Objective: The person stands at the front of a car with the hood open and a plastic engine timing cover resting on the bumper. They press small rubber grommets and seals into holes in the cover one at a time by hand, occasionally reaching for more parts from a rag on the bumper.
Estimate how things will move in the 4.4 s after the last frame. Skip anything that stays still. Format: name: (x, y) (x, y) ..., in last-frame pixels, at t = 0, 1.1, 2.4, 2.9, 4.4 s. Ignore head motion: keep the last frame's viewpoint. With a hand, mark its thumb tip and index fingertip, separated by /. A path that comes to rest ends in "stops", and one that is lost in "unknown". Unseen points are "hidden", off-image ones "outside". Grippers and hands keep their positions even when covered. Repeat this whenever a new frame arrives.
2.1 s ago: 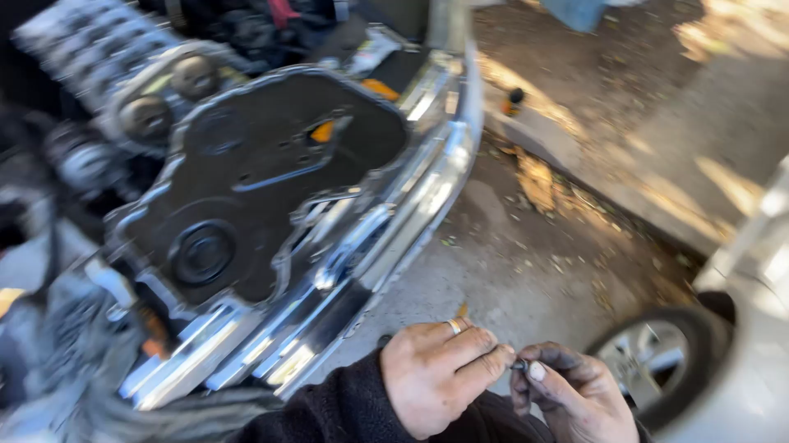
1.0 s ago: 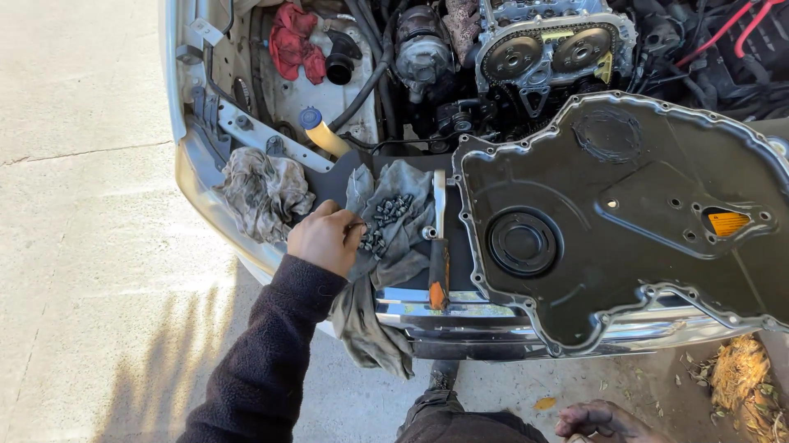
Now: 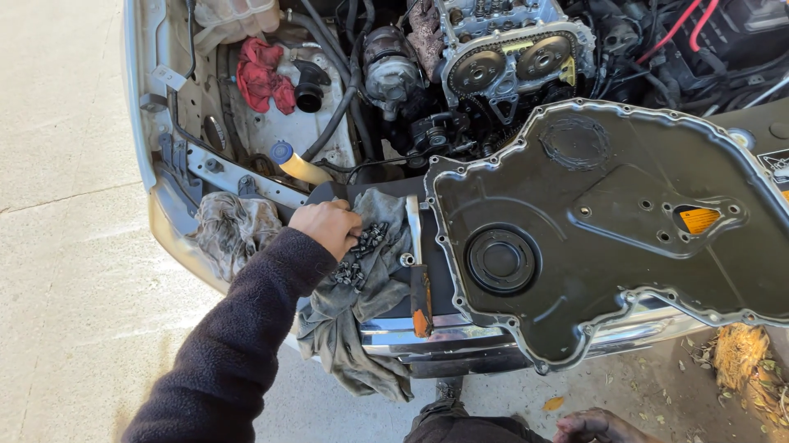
left hand: (347, 237)/(348, 236) outside outside outside outside
right hand: outside/(565, 426) outside outside outside outside

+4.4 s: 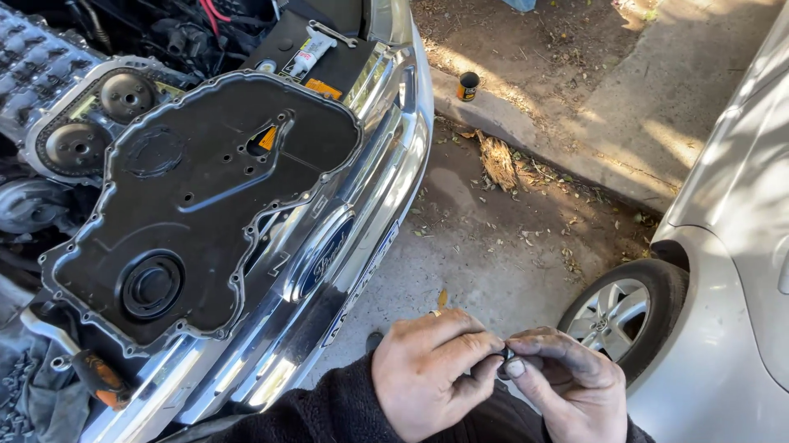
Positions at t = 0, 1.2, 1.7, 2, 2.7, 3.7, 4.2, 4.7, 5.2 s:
small dark metal bolt: (505, 354) (507, 361) (505, 370) (506, 370) (509, 372) (513, 364) (506, 366) (502, 379) (431, 394)
left hand: (489, 363)/(499, 348) (488, 374)/(500, 355) (490, 380)/(488, 376) (493, 364)/(487, 368) (494, 382)/(505, 368) (514, 367)/(499, 358) (501, 357)/(489, 350) (470, 351)/(462, 357) (407, 421)/(401, 404)
right hand: (515, 370)/(513, 353) (515, 381)/(523, 360) (501, 391)/(514, 380) (501, 402)/(504, 400) (517, 393)/(528, 381) (510, 390)/(521, 381) (516, 382)/(519, 370) (517, 387)/(516, 373) (460, 383)/(454, 377)

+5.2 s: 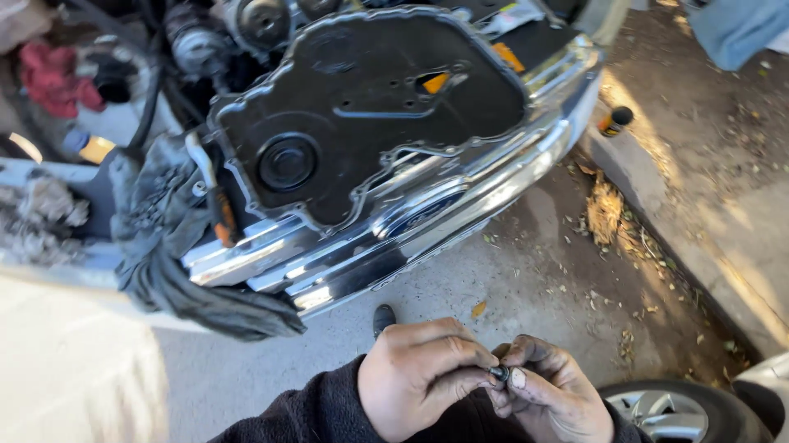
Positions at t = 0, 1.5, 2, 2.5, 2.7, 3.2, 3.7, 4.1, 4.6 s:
small dark metal bolt: hidden hidden hidden hidden hidden (500, 313) (627, 378) (647, 366) (626, 370)
left hand: (487, 383)/(488, 366) (108, 229)/(116, 229) (137, 215)/(144, 218) (105, 193)/(111, 198) (227, 236)/(231, 230) (486, 306)/(484, 291) (605, 332)/(619, 331) (649, 364)/(676, 353) (617, 367)/(642, 358)
right hand: (517, 378)/(513, 370) (398, 305)/(380, 302) (388, 310)/(370, 296) (383, 303)/(368, 294) (359, 295)/(354, 266) (506, 332)/(508, 314) (640, 392)/(645, 375) (625, 384)/(636, 366) (602, 385)/(621, 376)

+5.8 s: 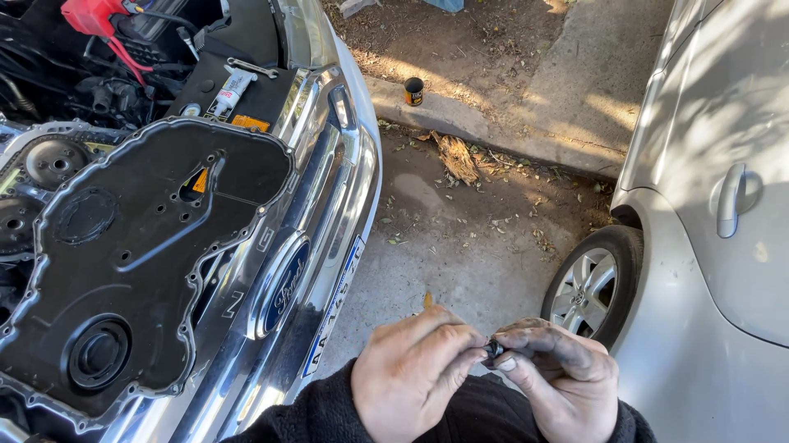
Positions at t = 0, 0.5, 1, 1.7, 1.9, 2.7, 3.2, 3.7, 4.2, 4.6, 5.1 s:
small dark metal bolt: (492, 349) (495, 357) (479, 359) (485, 361) (488, 366) (483, 360) (488, 343) (480, 332) (478, 335) (476, 337) (475, 346)
left hand: (478, 360)/(476, 343) (484, 356)/(480, 343) (475, 337)/(465, 359) (475, 379)/(483, 354) (474, 378)/(480, 366) (474, 377)/(484, 347) (464, 358)/(463, 373) (463, 343)/(468, 328) (462, 357)/(456, 352) (457, 353)/(461, 334) (459, 348)/(459, 333)
right hand: (501, 365)/(500, 346) (498, 373)/(506, 356) (484, 378)/(488, 369) (501, 377)/(508, 359) (495, 381)/(501, 362) (489, 371)/(493, 360) (498, 356)/(496, 340) (493, 345)/(492, 325) (476, 360)/(482, 351) (486, 349)/(495, 332) (487, 356)/(485, 336)

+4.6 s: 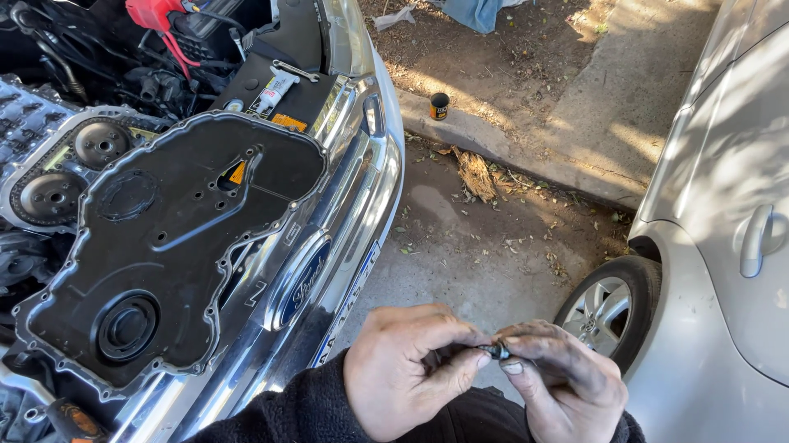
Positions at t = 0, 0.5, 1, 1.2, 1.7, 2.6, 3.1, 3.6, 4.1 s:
small dark metal bolt: (496, 351) (494, 360) (483, 367) (486, 367) (494, 367) (471, 371) (444, 388) (418, 406) outside
left hand: (479, 364)/(483, 345) (481, 359)/(483, 343) (471, 382)/(464, 376) (470, 357)/(464, 360) (478, 365)/(483, 351) (459, 384)/(458, 369) (452, 365)/(454, 375) (401, 420)/(400, 403) outside
right hand: (503, 365)/(513, 349) (503, 373)/(502, 352) (485, 383)/(495, 363) (475, 397)/(484, 381) (499, 382)/(504, 368) (487, 389)/(494, 370) (469, 424)/(470, 413) (433, 409)/(438, 398) (333, 437)/(310, 405)

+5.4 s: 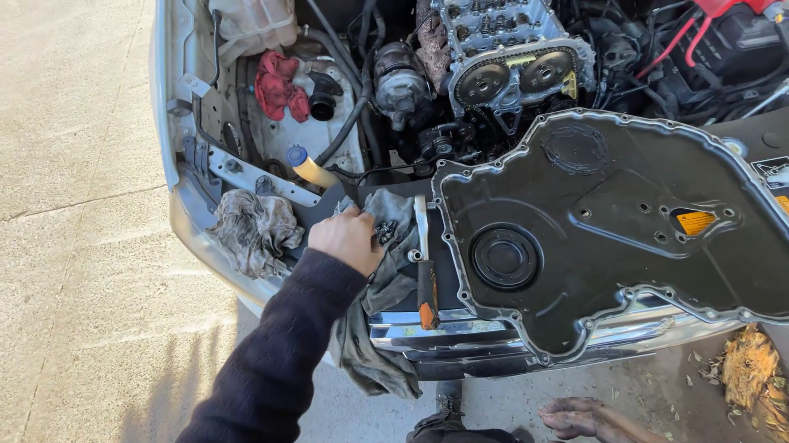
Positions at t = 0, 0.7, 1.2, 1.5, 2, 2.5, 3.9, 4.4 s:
left hand: (366, 242)/(358, 232) outside outside outside outside outside unknown
right hand: (578, 436)/(553, 422) outside outside outside outside outside unknown

